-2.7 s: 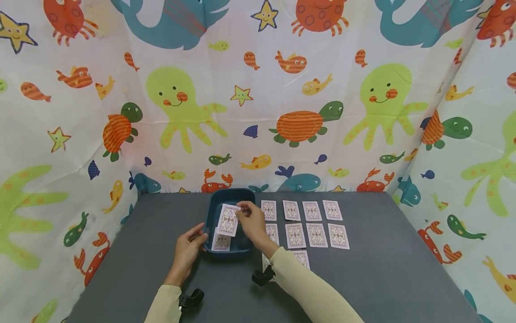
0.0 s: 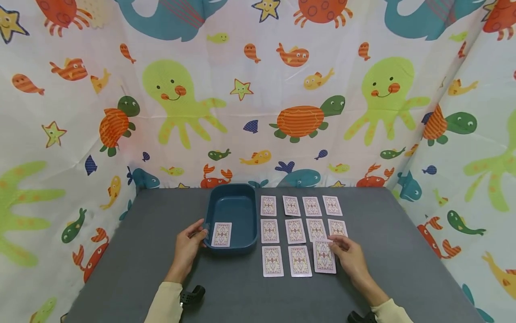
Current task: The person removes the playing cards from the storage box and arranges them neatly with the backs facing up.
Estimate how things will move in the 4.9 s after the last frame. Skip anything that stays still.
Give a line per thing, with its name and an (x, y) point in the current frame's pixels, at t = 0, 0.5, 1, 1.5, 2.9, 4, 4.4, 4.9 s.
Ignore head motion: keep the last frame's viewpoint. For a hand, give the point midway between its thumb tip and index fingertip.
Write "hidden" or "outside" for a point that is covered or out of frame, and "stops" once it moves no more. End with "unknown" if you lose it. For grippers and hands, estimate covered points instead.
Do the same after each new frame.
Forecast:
right hand: (330, 240) (330, 243) (329, 245) (329, 245) (289, 214) (251, 209) (241, 209) (229, 211)

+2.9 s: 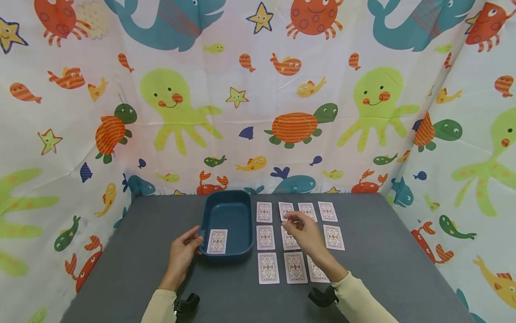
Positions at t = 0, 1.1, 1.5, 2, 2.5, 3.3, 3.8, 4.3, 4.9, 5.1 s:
right hand: (285, 219) (247, 214) (237, 214) (225, 217) (221, 222) (223, 231) (225, 235) (226, 238) (224, 233) (223, 232)

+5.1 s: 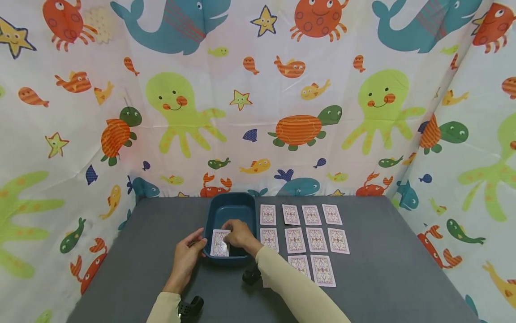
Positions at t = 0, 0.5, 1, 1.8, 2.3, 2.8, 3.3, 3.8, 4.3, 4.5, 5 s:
red-patterned playing card: (221, 242) (221, 229) (227, 224) (242, 231) (254, 237) (271, 240) (292, 244) (313, 249) (331, 252) (337, 257) (345, 264)
right hand: (226, 234) (228, 218) (234, 211) (249, 216) (260, 222) (278, 225) (298, 230) (316, 234) (335, 236) (340, 240) (347, 247)

